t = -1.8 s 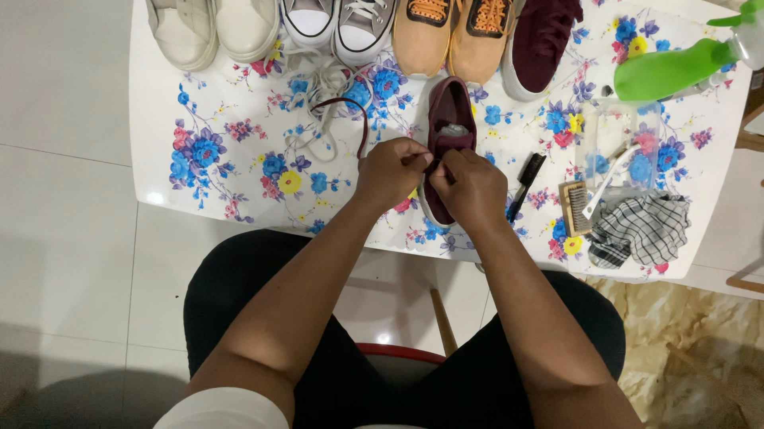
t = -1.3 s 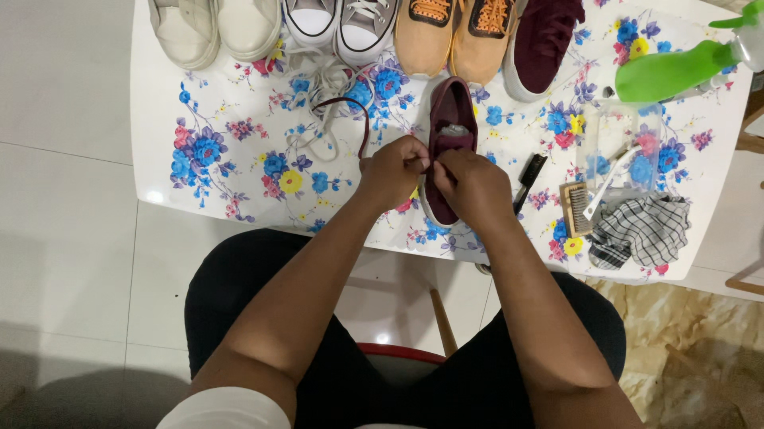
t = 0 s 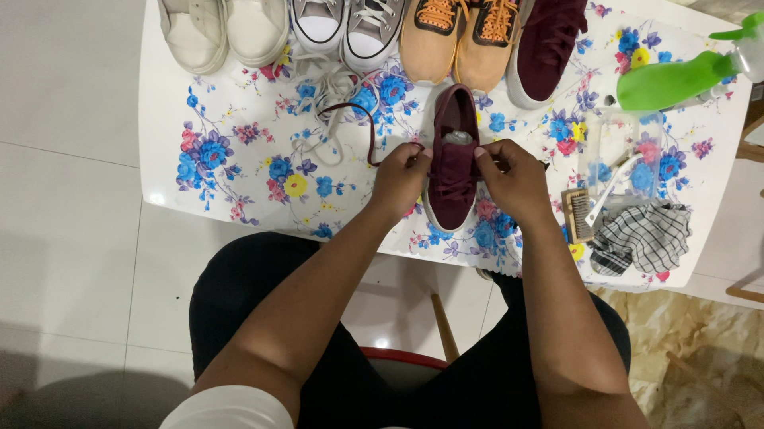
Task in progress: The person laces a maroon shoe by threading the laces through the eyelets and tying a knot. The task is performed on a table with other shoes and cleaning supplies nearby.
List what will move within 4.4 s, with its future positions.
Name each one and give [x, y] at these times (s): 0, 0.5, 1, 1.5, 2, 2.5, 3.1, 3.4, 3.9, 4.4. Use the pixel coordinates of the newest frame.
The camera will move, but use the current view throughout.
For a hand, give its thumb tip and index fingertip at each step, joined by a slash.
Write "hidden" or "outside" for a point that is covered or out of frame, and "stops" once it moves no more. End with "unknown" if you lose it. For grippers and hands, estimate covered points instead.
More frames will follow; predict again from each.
maroon shoelace: [377, 163] [403, 148] [396, 131] [405, 153] [403, 145] [386, 143] [409, 145] stops
left hand: [428, 152]/[429, 160] [346, 86]/[351, 97] [425, 154]/[428, 162] [396, 169]/[392, 155] [368, 106]/[376, 102] [288, 34]/outside [467, 171]/[475, 155] [459, 174]/[467, 168] [454, 165]/[456, 161] [458, 159]/[456, 170]
right hand: [477, 150]/[477, 154] [497, 153]/[486, 163] [495, 155]/[485, 165] [495, 159]/[487, 169] [492, 156]/[483, 164] [488, 151]/[483, 170] [489, 153]/[477, 161] [481, 163]/[477, 163] stops

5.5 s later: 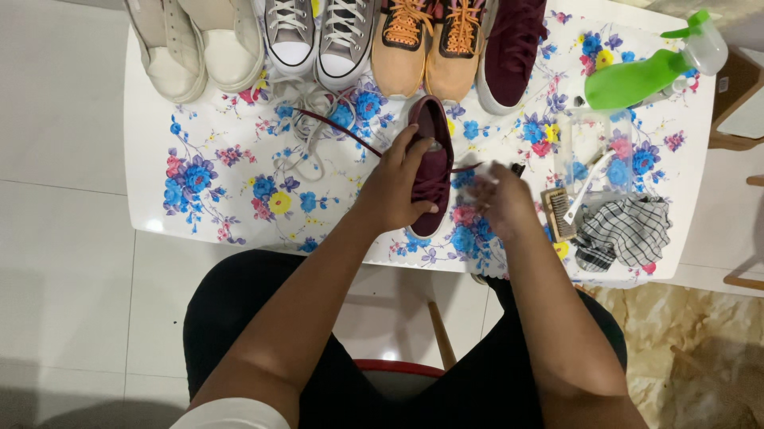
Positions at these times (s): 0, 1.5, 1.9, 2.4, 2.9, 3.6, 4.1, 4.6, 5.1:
maroon shoelace: [439, 174] [449, 172] [451, 171] [413, 163] [412, 165] [411, 167] [396, 164] [411, 173] [398, 164]
left hand: [432, 208]/[432, 140] [429, 214]/[427, 152] [416, 159]/[404, 161] [405, 168]/[406, 165] [404, 169]/[409, 166] [404, 167]/[409, 163] [388, 158]/[392, 156] [410, 162]/[411, 173] [379, 133]/[382, 135]
right hand: [492, 163]/[483, 172] [506, 145]/[497, 154] [612, 120]/[597, 121] [429, 162]/[418, 154] [425, 166]/[422, 160] [424, 163]/[422, 160] [431, 159]/[428, 151] [470, 149]/[463, 144] [454, 152]/[454, 152]

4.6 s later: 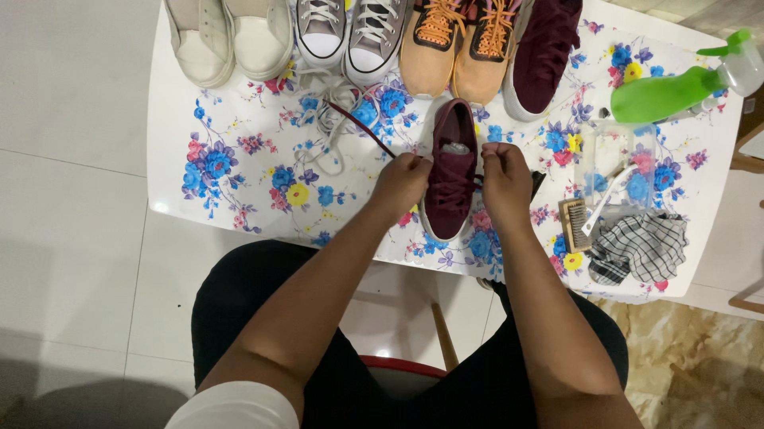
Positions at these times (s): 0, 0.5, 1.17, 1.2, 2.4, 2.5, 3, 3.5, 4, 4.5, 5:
maroon shoelace: [432, 173] [421, 163] [419, 155] [419, 156] [416, 154] [421, 158] [416, 149] [412, 140] [415, 142] [472, 168] [448, 175]
left hand: [433, 161]/[431, 172] [404, 131]/[406, 133] [409, 153]/[396, 147] [407, 152]/[398, 144] [336, 42]/[316, 5] [412, 80]/[407, 81] [473, 165]/[477, 154] [468, 157]/[465, 158] [475, 156]/[468, 163] [471, 171]/[471, 141] [459, 189]/[401, 143]
right hand: [494, 153]/[487, 147] [477, 155]/[476, 155] [479, 154]/[476, 160] [479, 154]/[476, 160] [481, 155]/[485, 177] [479, 154]/[484, 178] [481, 164]/[474, 168] [481, 166]/[472, 163] [480, 165]/[474, 164] [497, 166]/[488, 165] [482, 161]/[472, 168]

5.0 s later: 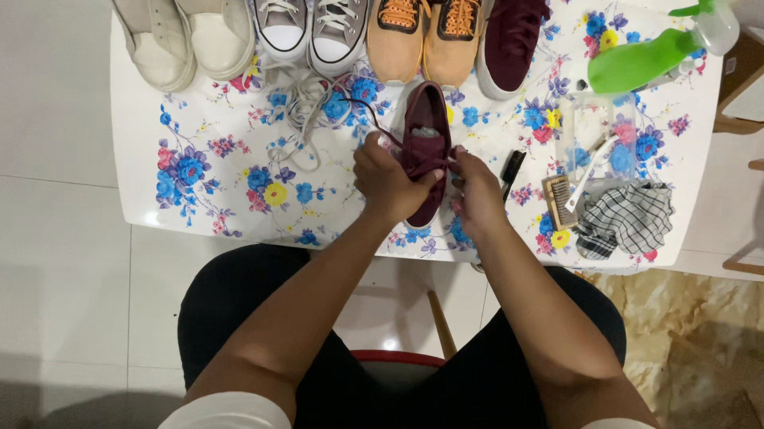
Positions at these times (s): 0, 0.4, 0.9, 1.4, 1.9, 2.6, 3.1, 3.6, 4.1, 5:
maroon shoelace: [425, 162] [433, 159] [424, 161] [424, 159] [436, 146] [424, 161] [423, 161] [424, 158] [424, 163] [426, 165]
left hand: [437, 176]/[374, 133] [436, 199]/[381, 157] [379, 116]/[385, 123] [336, 75]/[356, 82] [451, 136]/[464, 121] [427, 130]/[432, 143] [420, 129]/[421, 142] [336, 151]/[336, 153] [409, 156]/[403, 156] [414, 134]/[428, 144]
right hand: [457, 145]/[450, 152] [514, 121]/[512, 129] [458, 137]/[452, 147] [537, 104]/[533, 101] [429, 148]/[413, 153] [434, 158]/[433, 142] [438, 154]/[426, 159] [509, 165]/[499, 165] [444, 166]/[455, 153] [460, 133]/[455, 155]

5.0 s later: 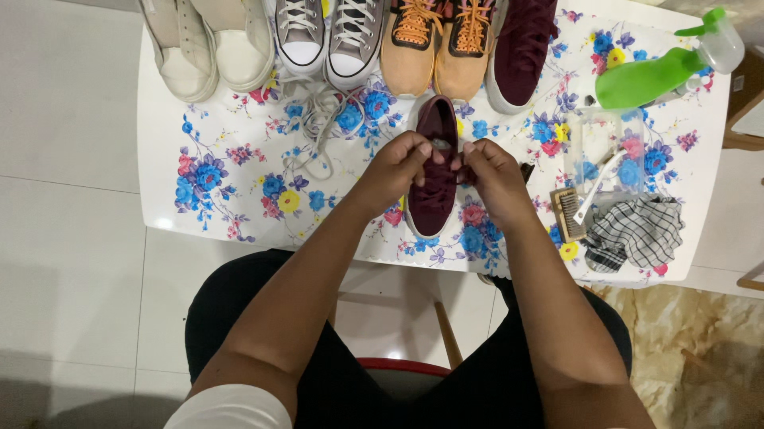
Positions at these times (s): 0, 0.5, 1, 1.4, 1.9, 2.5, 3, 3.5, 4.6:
left hand: [425, 144]/[438, 154] [432, 155]/[438, 159] [442, 154]/[452, 155] [444, 159]/[434, 141] [436, 153]/[432, 151] [442, 156]/[431, 148] [451, 163]/[442, 158] [438, 147]/[428, 153] [431, 149]/[427, 157]
right hand: [469, 144]/[464, 165] [467, 145]/[458, 156] [450, 158]/[447, 149] [447, 154]/[440, 147] [448, 157]/[443, 154] [435, 172]/[440, 156] [430, 188]/[444, 174] [440, 163]/[443, 159] [448, 167]/[454, 169]

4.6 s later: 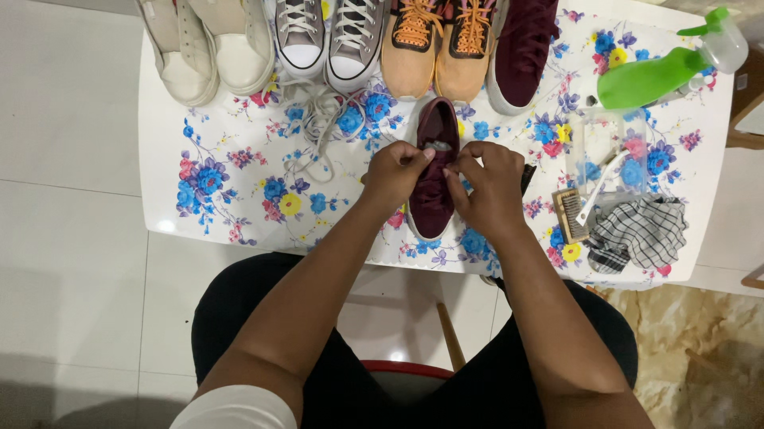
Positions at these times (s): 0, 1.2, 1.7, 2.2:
left hand: [431, 151]/[427, 159] [418, 146]/[415, 155] [438, 167]/[432, 153] [459, 198]/[430, 157]
right hand: [449, 169]/[454, 171] [464, 175]/[466, 167] [460, 167]/[458, 159] [452, 188]/[465, 157]

